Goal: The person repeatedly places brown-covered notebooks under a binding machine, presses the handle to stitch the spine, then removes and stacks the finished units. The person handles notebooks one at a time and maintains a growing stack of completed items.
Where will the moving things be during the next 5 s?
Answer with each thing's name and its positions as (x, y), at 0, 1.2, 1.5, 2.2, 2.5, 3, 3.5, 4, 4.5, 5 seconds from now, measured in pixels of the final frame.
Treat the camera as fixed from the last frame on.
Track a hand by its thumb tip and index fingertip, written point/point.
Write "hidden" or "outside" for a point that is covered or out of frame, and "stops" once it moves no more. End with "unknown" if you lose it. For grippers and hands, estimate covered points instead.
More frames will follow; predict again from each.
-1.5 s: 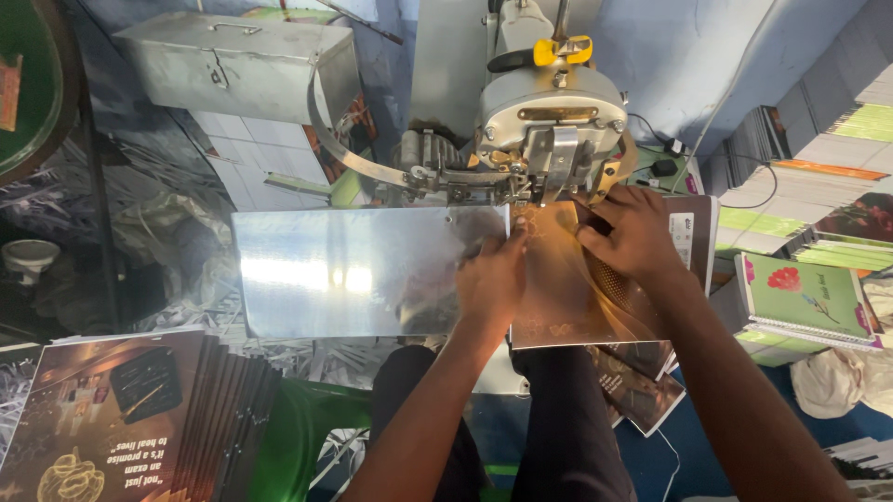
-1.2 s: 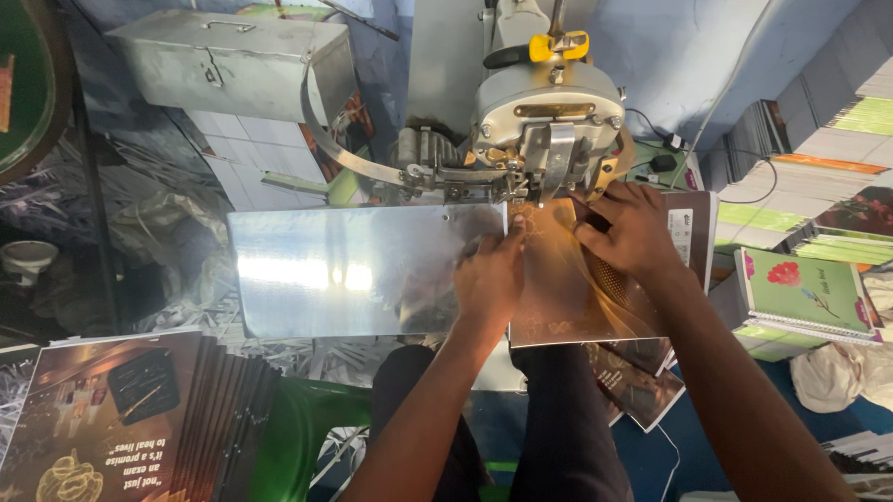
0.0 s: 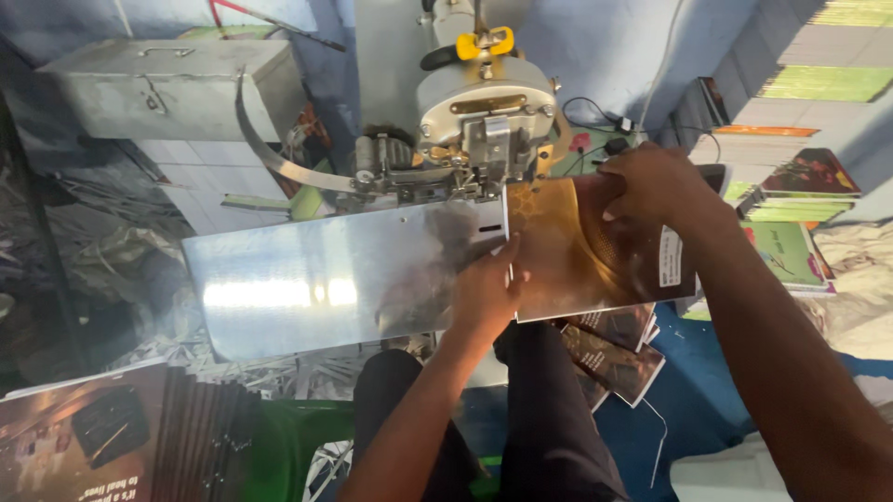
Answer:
brown-covered notebook: (607, 244) (726, 178) (688, 209) (679, 228) (673, 234) (701, 233) (770, 263) (707, 296) (632, 335) (632, 335)
left hand: (524, 272)/(518, 230) (674, 202)/(671, 222) (615, 197)/(616, 242) (574, 220)/(597, 248) (567, 218)/(589, 247) (570, 216)/(591, 249) (584, 239)/(590, 248) (575, 242)/(585, 249) stops
right hand: (609, 219)/(603, 171) (659, 216)/(670, 194) (627, 249)/(637, 212) (697, 282)/(729, 264) (721, 306)/(708, 300) (716, 318)/(722, 297) (758, 332)/(772, 317) (677, 330)/(661, 339) (694, 337)/(711, 356) (729, 270)/(755, 269)

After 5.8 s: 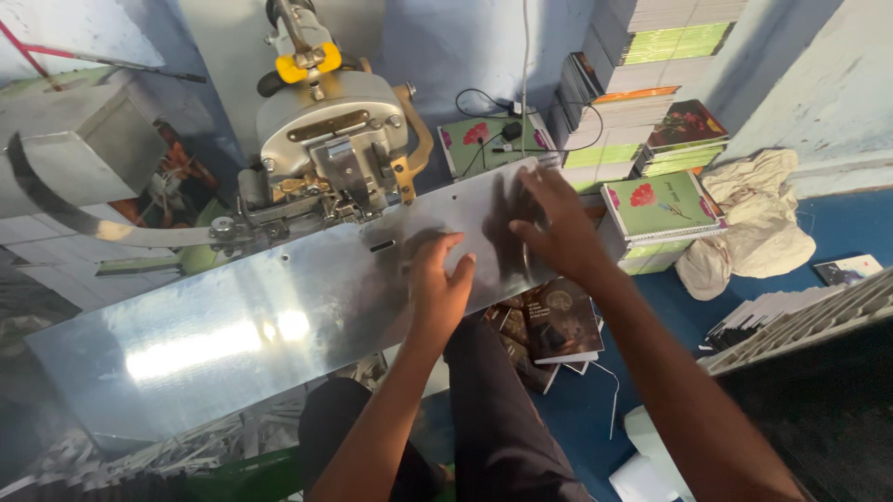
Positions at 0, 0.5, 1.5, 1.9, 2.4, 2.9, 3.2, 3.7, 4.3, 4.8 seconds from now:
left hand: (470, 258)/(459, 237) (428, 266)/(411, 243) (236, 350)/(192, 334) (159, 432)/(111, 424) (142, 483)/(55, 495) (126, 496)/(66, 501) outside/(89, 500) outside/(107, 489) (213, 455)/(192, 421) (291, 437)/(247, 406)
right hand: (516, 227)/(526, 173) (455, 255)/(443, 206) (390, 287)/(366, 246) (392, 283)/(369, 246) (397, 281)/(374, 242) (398, 282)/(375, 244) (400, 280)/(377, 243) (375, 281)/(363, 246) (209, 355)/(224, 381) (261, 369)/(246, 349)

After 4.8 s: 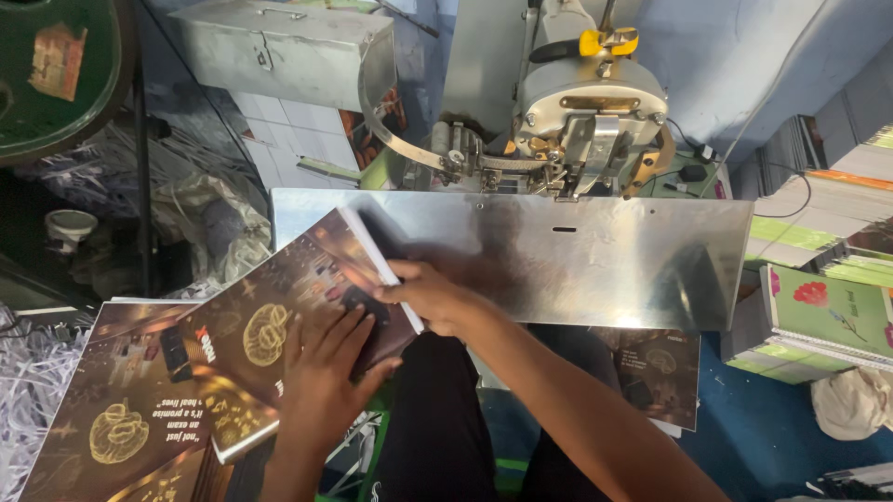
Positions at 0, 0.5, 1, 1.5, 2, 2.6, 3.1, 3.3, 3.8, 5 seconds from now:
brown-covered notebook: (290, 332) (342, 288) (348, 286) (354, 284) (343, 285) (316, 268) (265, 262) (248, 256) (254, 265) (332, 249)
left hand: (387, 362)/(365, 318) (288, 255)/(269, 229) (290, 257)/(280, 228) (296, 255)/(285, 234) (250, 252)/(237, 237) (235, 320)/(238, 303) (220, 331)/(215, 306) (199, 328)/(195, 306) (153, 298)/(170, 296) (245, 204)/(249, 204)
right hand: (375, 295)/(367, 273) (429, 271)/(415, 248) (437, 270)/(425, 246) (442, 269)/(431, 246) (439, 266)/(426, 244) (423, 257)/(411, 236) (423, 237)/(414, 213) (417, 277)/(395, 248) (389, 298)/(388, 286) (428, 221)/(421, 217)

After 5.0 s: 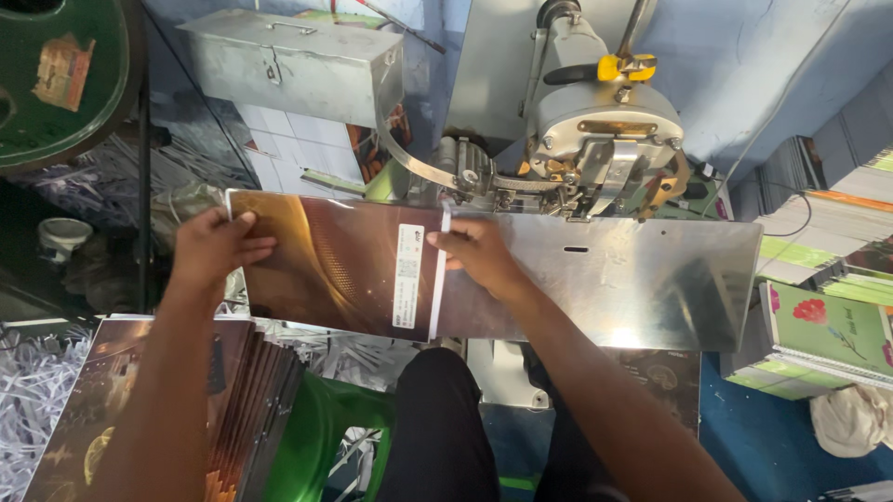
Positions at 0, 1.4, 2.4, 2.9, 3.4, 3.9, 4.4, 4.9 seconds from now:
brown-covered notebook: (339, 265) (408, 277) (471, 280) (490, 279) (500, 279) (503, 282) (505, 280) (529, 282)
left hand: (248, 216)/(252, 216) (330, 225)/(311, 234) (393, 229)/(376, 237) (412, 230)/(395, 239) (424, 230)/(405, 237) (427, 231)/(412, 241) (430, 234)/(424, 223) (447, 248)/(452, 229)
right hand: (433, 237)/(426, 232) (493, 237)/(503, 253) (561, 241)/(571, 260) (577, 246)/(599, 207) (590, 250)/(598, 211) (592, 254)/(601, 215) (592, 253)/(601, 214) (616, 255)/(626, 213)

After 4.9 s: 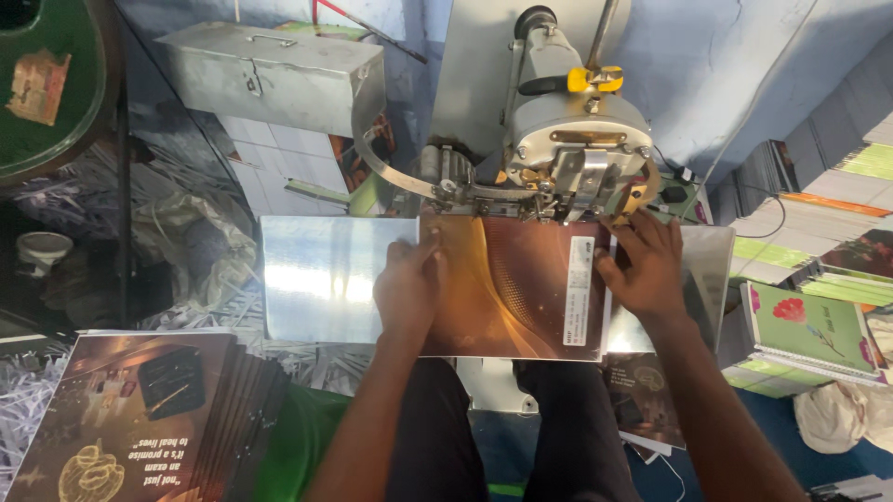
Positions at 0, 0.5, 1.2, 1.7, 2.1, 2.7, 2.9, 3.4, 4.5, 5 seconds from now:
brown-covered notebook: (513, 287) (530, 286) (552, 290) (552, 290) (565, 290) (598, 292) (606, 291) (612, 292) (615, 294) (624, 300)
left hand: (432, 255)/(437, 237) (448, 253)/(454, 238) (473, 257)/(480, 239) (474, 258)/(480, 240) (483, 266)/(492, 236) (511, 270)/(521, 242) (520, 269)/(527, 241) (526, 270)/(534, 243) (529, 275)/(535, 243) (538, 285)/(544, 246)
right hand: (598, 259)/(606, 218) (581, 255)/(595, 212) (579, 259)/(587, 215) (580, 259)/(590, 216) (591, 256)/(604, 219) (569, 253)/(572, 219) (577, 252)/(577, 215) (584, 253)/(582, 214) (587, 253)/(587, 221) (637, 275)/(618, 220)

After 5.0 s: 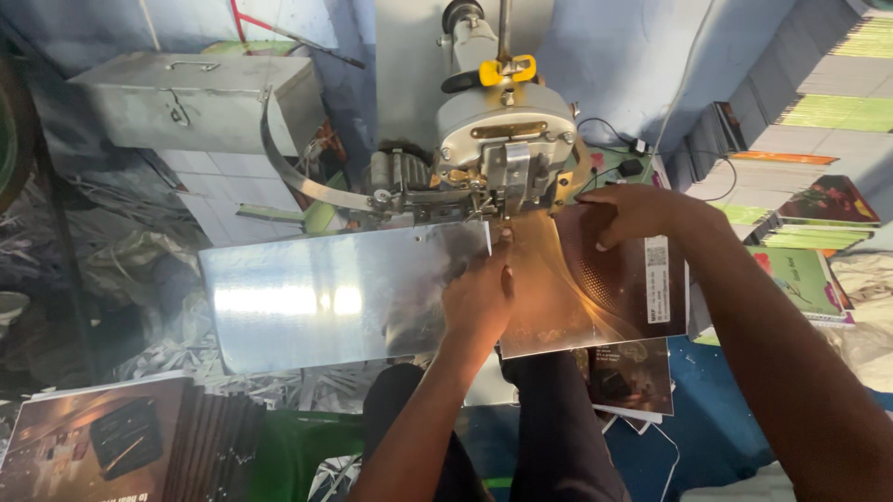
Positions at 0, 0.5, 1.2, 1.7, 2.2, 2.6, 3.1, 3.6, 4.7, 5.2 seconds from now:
brown-covered notebook: (593, 276) (615, 278) (691, 247) (790, 154) (676, 230) (664, 243) (660, 245) (661, 253) (726, 302) (649, 355)
left hand: (506, 274)/(506, 235) (541, 296)/(528, 242) (655, 300)/(642, 273) (724, 272)/(711, 238) (627, 224)/(641, 260) (600, 230)/(615, 244) (592, 232)/(604, 250) (590, 233)/(597, 248) (581, 257)/(585, 251) (582, 261)/(586, 253)
right hand: (603, 249)/(579, 198) (632, 244)/(619, 195) (745, 243)/(769, 230) (831, 216)/(845, 197) (658, 271)/(658, 236) (634, 294)/(638, 252) (707, 299)/(767, 298) (704, 330)/(706, 316) (729, 332)/(720, 326) (731, 337)/(725, 358)

